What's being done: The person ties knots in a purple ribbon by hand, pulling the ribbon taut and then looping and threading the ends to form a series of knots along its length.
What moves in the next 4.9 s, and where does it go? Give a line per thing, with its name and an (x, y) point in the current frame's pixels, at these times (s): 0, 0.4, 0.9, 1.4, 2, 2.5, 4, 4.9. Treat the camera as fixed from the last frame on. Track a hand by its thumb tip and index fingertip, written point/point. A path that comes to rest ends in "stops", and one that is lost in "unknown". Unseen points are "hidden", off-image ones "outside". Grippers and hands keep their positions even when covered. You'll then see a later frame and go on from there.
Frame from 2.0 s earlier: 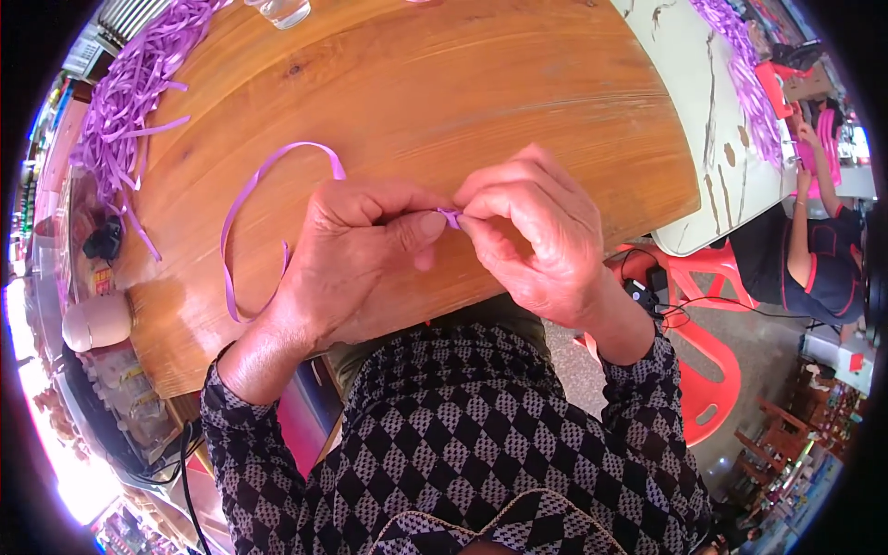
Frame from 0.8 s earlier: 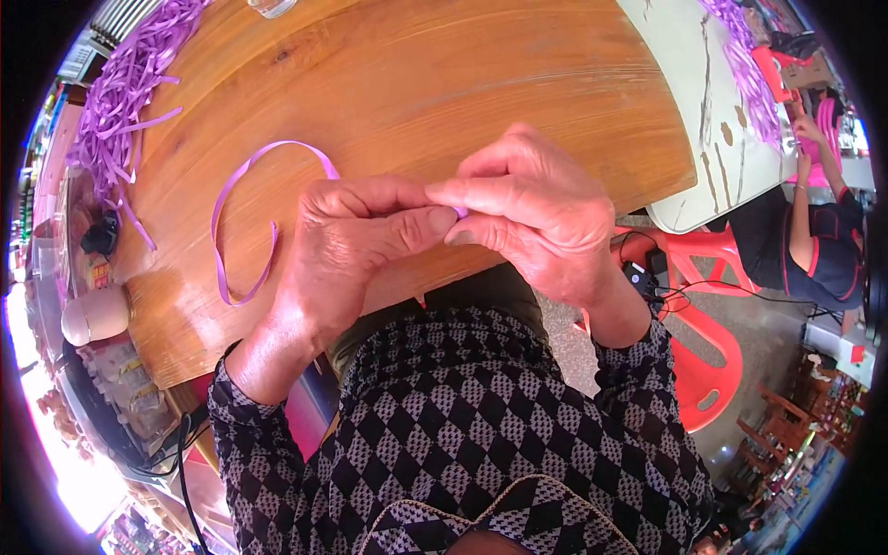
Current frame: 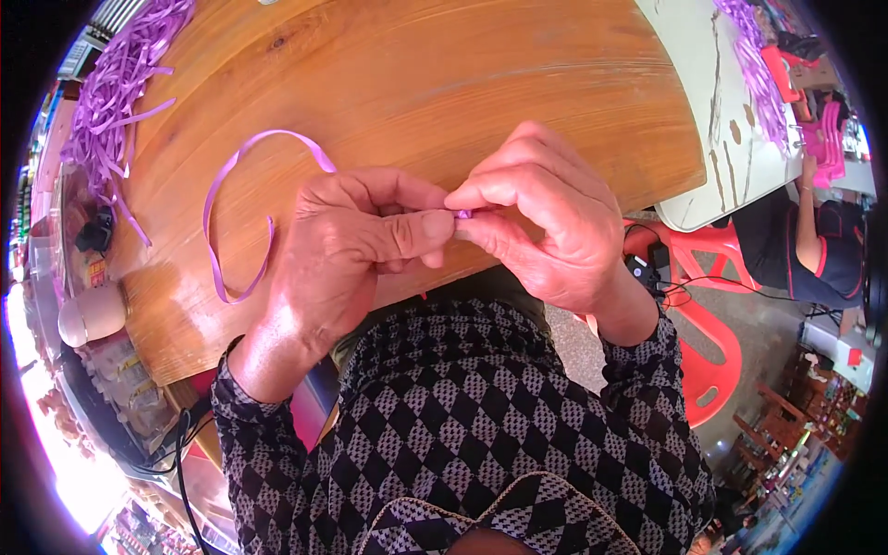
purple ribbon with clasp: (305, 139) (308, 141) (306, 139) (309, 134) (312, 135) (309, 133) (294, 150) (324, 304)
left hand: (446, 215)/(448, 210) (445, 203)/(441, 205) (442, 216)/(441, 213) (449, 235)/(450, 219) (463, 237)/(458, 227) (456, 227)/(457, 215) (471, 262)/(468, 262) (357, 184)/(368, 157)
right hand: (462, 215)/(466, 197) (481, 226)/(478, 181) (487, 206)/(481, 197) (492, 218)/(480, 216) (486, 218)/(481, 229) (500, 206)/(493, 213) (505, 261)/(514, 260) (412, 190)/(393, 158)

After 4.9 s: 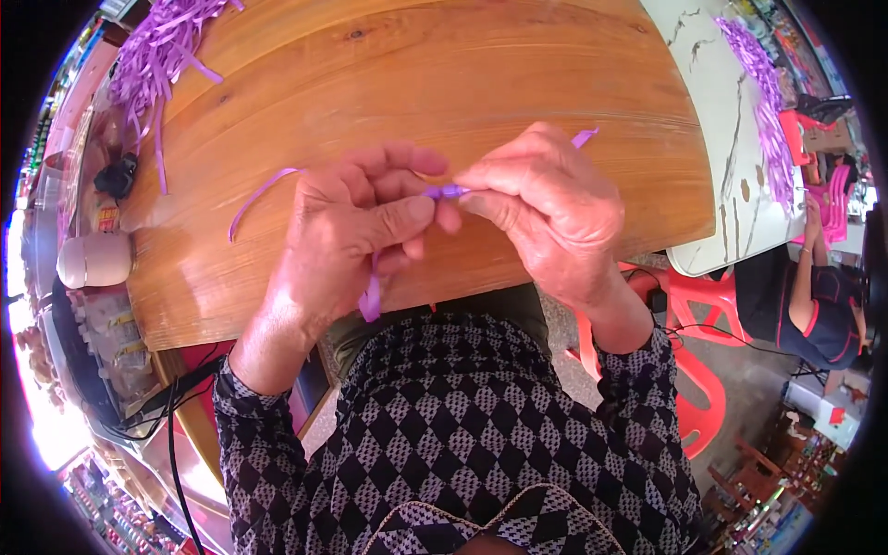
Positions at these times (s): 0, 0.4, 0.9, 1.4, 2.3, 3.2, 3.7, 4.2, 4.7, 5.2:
purple ribbon with clasp: (372, 291) (395, 302) (465, 122) (421, 129) (464, 167) (486, 149) (473, 153) (481, 148) (491, 144) (539, 179)
left hand: (429, 184)/(436, 163) (468, 212)/(461, 244) (167, 186)/(173, 213) (142, 201)/(152, 212) (415, 208)/(426, 183) (455, 221)/(454, 208) (453, 227)/(450, 218) (457, 239)/(458, 229) (458, 213)/(462, 205) (455, 219)/(433, 145)
right hand: (470, 201)/(465, 168) (474, 224)/(483, 206) (721, 155)/(724, 146) (738, 161)/(732, 154) (491, 205)/(488, 177) (489, 233)/(494, 212) (487, 233)/(493, 219) (491, 244)/(496, 231) (485, 223)/(495, 203) (621, 162)/(630, 160)

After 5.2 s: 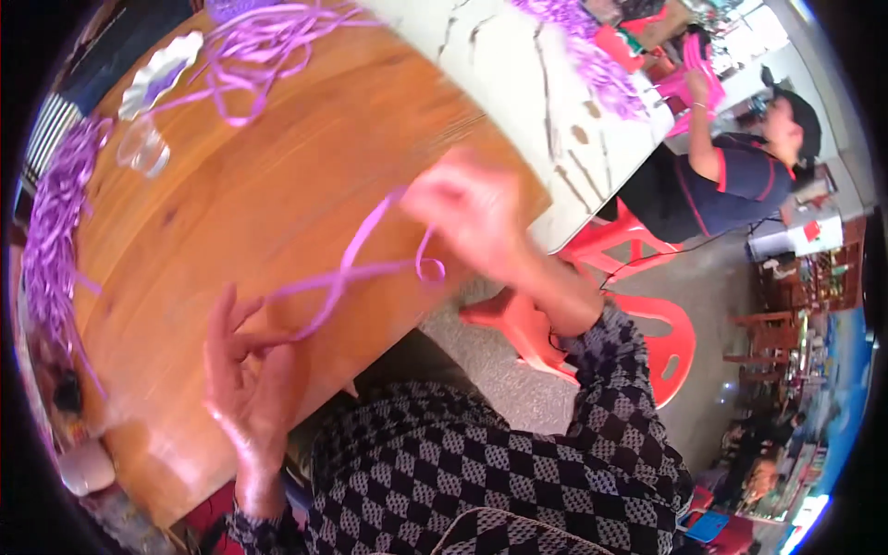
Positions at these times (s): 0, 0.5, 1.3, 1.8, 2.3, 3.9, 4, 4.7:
purple ribbon with clasp: (347, 266) (580, 94) hidden hidden hidden hidden hidden hidden
purple ribbon with clasp: hidden hidden (211, 170) (231, 223) (237, 258) (237, 293) stops
left hand: (280, 346)/(240, 296) (249, 350)/(222, 313) (247, 316)/(267, 306) (190, 278)/(215, 275) (274, 332)/(291, 329) (305, 341)/(296, 334) (304, 340)/(295, 332) (289, 338)/(278, 329)
right hand: (414, 205)/(422, 198) (570, 58)/(570, 48) (278, 300)/(274, 296) (315, 359)/(292, 352) (281, 315)/(267, 305) (299, 317)/(299, 312) (300, 318)/(302, 312) (295, 350)/(293, 339)

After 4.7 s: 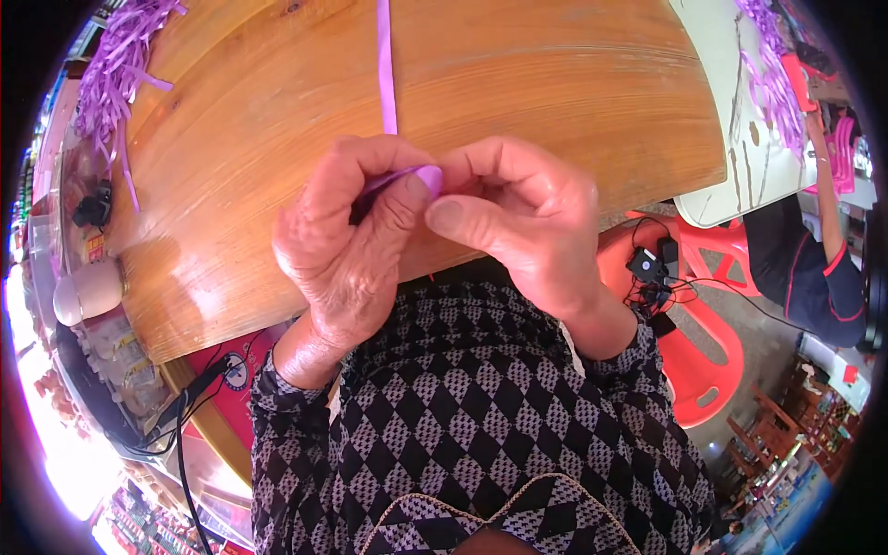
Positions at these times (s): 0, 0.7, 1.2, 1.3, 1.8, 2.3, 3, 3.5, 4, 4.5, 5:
purple ribbon with clasp: (387, 90) (405, 102) (421, 98) (420, 95) (403, 84) (385, 59) (388, 108) (387, 101) (387, 120) (387, 106) (385, 114)
left hand: (429, 179)/(417, 163) (407, 161)/(425, 167) (436, 142)/(448, 162) (436, 142)/(446, 159) (403, 137)/(448, 162) (416, 200)/(400, 124) (470, 193)/(465, 186) (478, 181)/(473, 187) (470, 206)/(469, 209) (477, 199)/(477, 194) (473, 197)/(477, 192)
right hand: (443, 197)/(437, 182) (474, 170)/(491, 133) (461, 177)/(481, 158) (465, 180)/(483, 157) (482, 182)/(491, 169) (489, 194)/(492, 193) (496, 202)/(508, 186) (483, 204)/(495, 165) (493, 219)/(504, 192) (511, 197)/(510, 177) (507, 196)/(504, 173)

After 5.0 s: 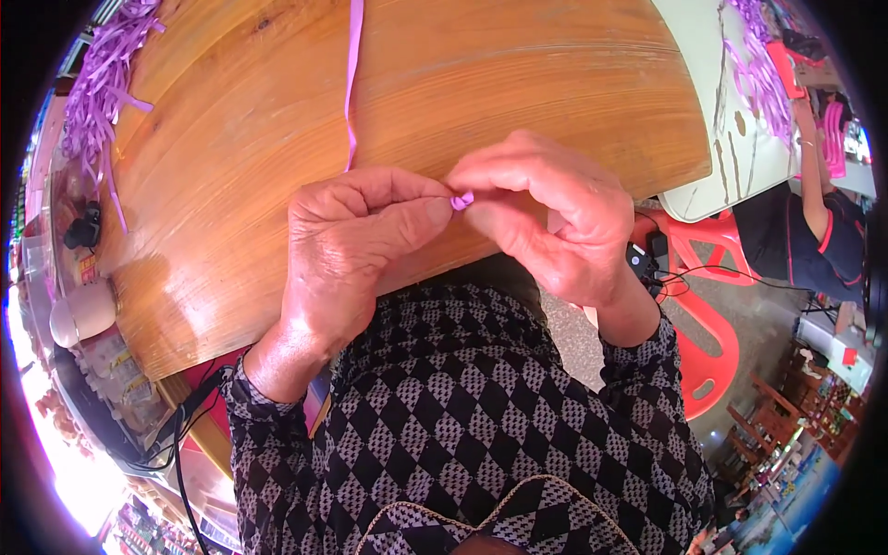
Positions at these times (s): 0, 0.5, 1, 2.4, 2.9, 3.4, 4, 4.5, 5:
purple ribbon with clasp: (350, 128) (345, 125) (324, 132) (339, 288) (274, 196) (225, 250) (361, 205) (222, 252) (226, 247)
left hand: (442, 206)/(447, 199) (402, 232)/(399, 244) (387, 224)/(390, 236) (86, 237)/(92, 233) (84, 193)/(92, 182) (465, 237)/(459, 185) (336, 213)/(332, 226) (401, 129)/(414, 148) (428, 200)/(413, 186)
right hand: (476, 203)/(470, 180) (465, 237)/(472, 241) (482, 175)/(473, 170) (458, 68)/(421, 52) (493, 198)/(503, 186) (468, 217)/(473, 203) (557, 134)/(572, 128) (436, 221)/(416, 208) (448, 153)/(443, 119)

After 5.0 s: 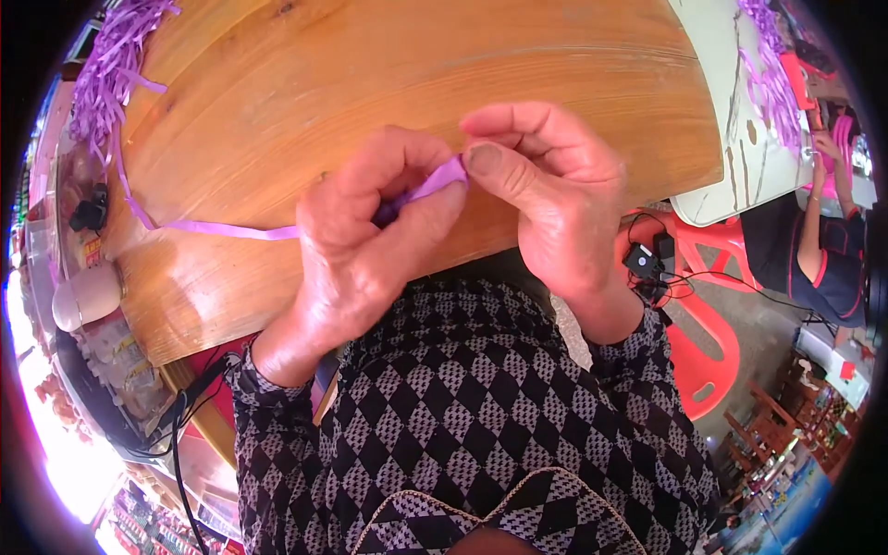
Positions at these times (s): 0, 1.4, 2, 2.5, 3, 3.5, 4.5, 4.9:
purple ribbon with clasp: (250, 232) (263, 253) (242, 254) (244, 325) (248, 323) (250, 330) (245, 338) (242, 341)
left hand: (456, 193)/(441, 178) (432, 156)/(452, 184) (387, 152)/(420, 151) (456, 246)/(437, 164) (483, 199)/(477, 192) (496, 194)/(492, 182) (505, 214)/(504, 214) (484, 223)/(480, 217)
right hand: (479, 148)/(474, 115) (469, 198)/(476, 178) (494, 205)/(501, 202) (510, 214)/(509, 222) (524, 184)/(531, 179) (523, 191)/(536, 176) (513, 220)/(518, 193) (513, 232)/(529, 210)

